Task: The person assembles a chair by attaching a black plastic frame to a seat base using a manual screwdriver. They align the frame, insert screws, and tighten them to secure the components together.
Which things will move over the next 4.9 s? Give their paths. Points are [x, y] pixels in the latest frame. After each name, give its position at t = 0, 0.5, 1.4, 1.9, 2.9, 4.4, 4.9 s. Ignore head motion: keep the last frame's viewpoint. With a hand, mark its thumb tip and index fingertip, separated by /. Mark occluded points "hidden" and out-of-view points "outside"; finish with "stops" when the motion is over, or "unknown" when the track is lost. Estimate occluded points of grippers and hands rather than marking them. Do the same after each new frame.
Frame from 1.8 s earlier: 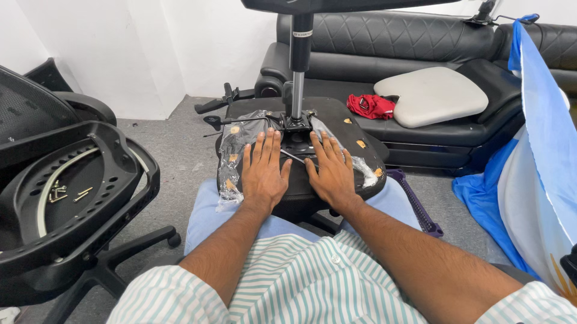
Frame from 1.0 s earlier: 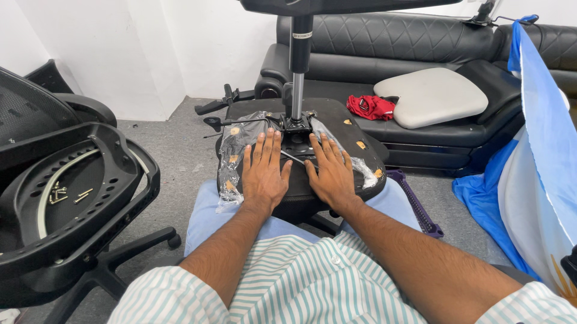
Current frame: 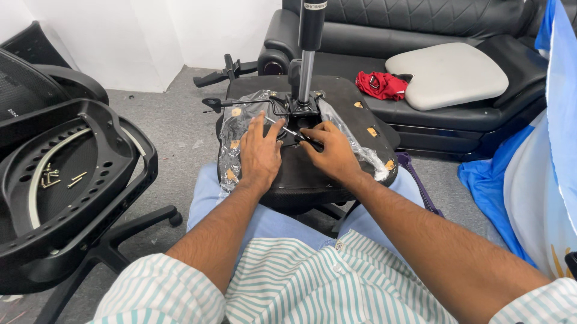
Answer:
black-handled screwdriver: [302, 137] [303, 101] [289, 89] [285, 90] [287, 93] [277, 89] [278, 91]
left hand: [280, 144]/[281, 120] [282, 137]/[281, 132] [281, 134]/[285, 131] [281, 134]/[285, 132] [288, 126]/[279, 108] [288, 99]/[287, 96] [287, 103]/[285, 99]
right hand: [302, 144]/[302, 130] [302, 104]/[320, 78] [280, 93]/[293, 63] [274, 94]/[290, 63] [272, 90]/[293, 65] [276, 86]/[275, 61] [276, 87]/[277, 63]

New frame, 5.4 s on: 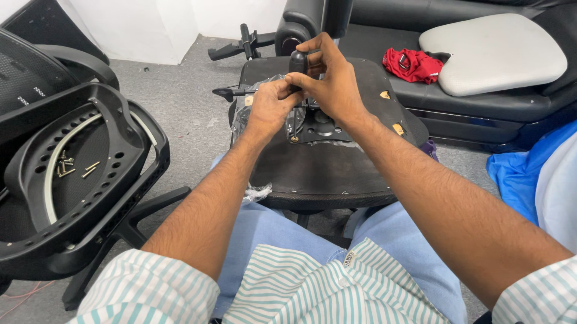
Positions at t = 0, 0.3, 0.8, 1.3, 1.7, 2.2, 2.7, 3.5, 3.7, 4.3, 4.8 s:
black-handled screwdriver: [297, 83] [298, 81] [296, 79] [295, 79] [296, 77] [296, 79] [296, 78] [301, 77] [306, 74] [302, 76] [299, 77]
right hand: [287, 74]/[301, 49] [286, 75]/[303, 46] [294, 74]/[295, 45] [293, 77]/[294, 47] [296, 75]/[293, 45] [298, 76]/[294, 47] [296, 74]/[296, 46] [296, 78]/[298, 49] [295, 77]/[316, 54] [295, 77]/[307, 49] [293, 78]/[292, 50]

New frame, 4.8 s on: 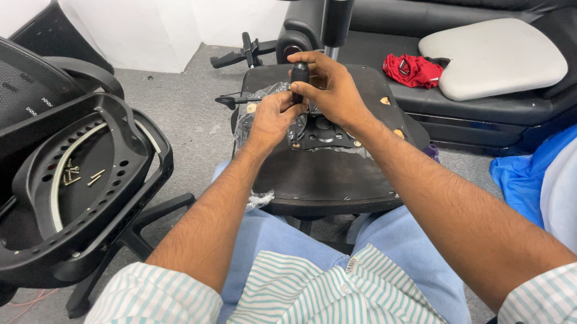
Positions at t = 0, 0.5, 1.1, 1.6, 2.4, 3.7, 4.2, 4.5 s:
right hand: [293, 88]/[292, 61] [296, 90]/[291, 55] [292, 90]/[304, 62] [290, 87]/[302, 60] [305, 90]/[294, 52] [296, 88]/[290, 53] [293, 92]/[301, 58] [295, 91]/[292, 57]

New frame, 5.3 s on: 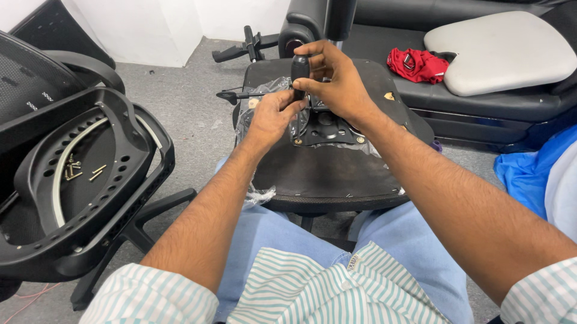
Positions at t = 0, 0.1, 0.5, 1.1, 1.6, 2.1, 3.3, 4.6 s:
right hand: [298, 85]/[298, 55] [295, 82]/[306, 50] [300, 83]/[294, 53] [302, 79]/[305, 50] [294, 80]/[313, 59] [296, 80]/[305, 54] [297, 83]/[294, 50] [302, 82]/[294, 54]

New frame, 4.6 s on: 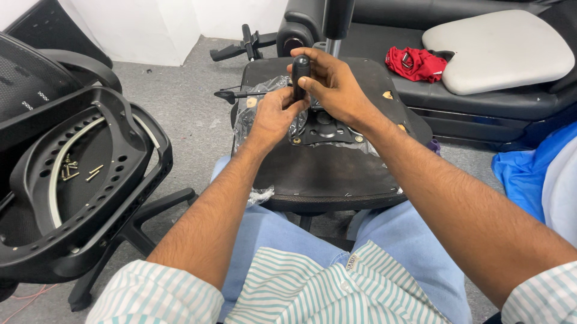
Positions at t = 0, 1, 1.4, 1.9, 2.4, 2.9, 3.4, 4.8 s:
black-handled screwdriver: [300, 81] [298, 82] [299, 81] [302, 81] [299, 80] [301, 79] [318, 101] [331, 110]
left hand: [307, 103]/[307, 101] [308, 102]/[304, 99] [308, 100]/[308, 99] [308, 102]/[310, 101] [307, 92]/[294, 85] [303, 95]/[299, 86] [269, 120]/[261, 101] [281, 151]/[241, 142]
right hand: [302, 82]/[293, 53] [293, 84]/[294, 59] [293, 82]/[300, 60] [294, 84]/[304, 59] [297, 80]/[296, 53] [296, 80]/[301, 52] [301, 108]/[314, 99] [319, 124]/[329, 100]

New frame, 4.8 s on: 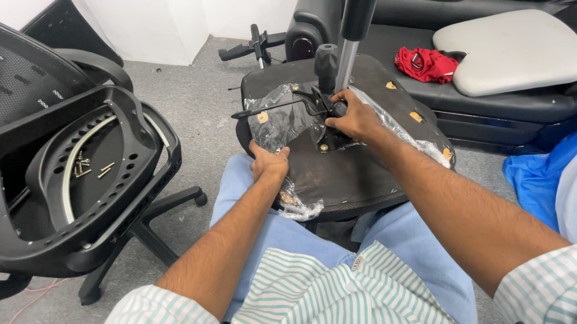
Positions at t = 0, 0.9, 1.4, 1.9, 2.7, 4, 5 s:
black-handled screwdriver: [339, 110] [330, 110] [337, 138] [324, 145] [327, 155] [338, 138] [349, 114]
black plastic armrest frame: [90, 171] [90, 171] [90, 171] [41, 177] [27, 161] [118, 114] [166, 98]
left hand: [288, 150]/[248, 141] [291, 156]/[258, 148] [187, 161]/[186, 157] [132, 194]/[106, 197] [136, 181]/[107, 185] [211, 150]/[191, 150] [242, 159]/[219, 145]
right hand: [327, 124]/[337, 100] [321, 115]/[332, 102] [294, 138]/[307, 123] [276, 129]/[281, 114] [273, 135]/[283, 136] [313, 158]/[308, 139] [327, 105]/[330, 96]

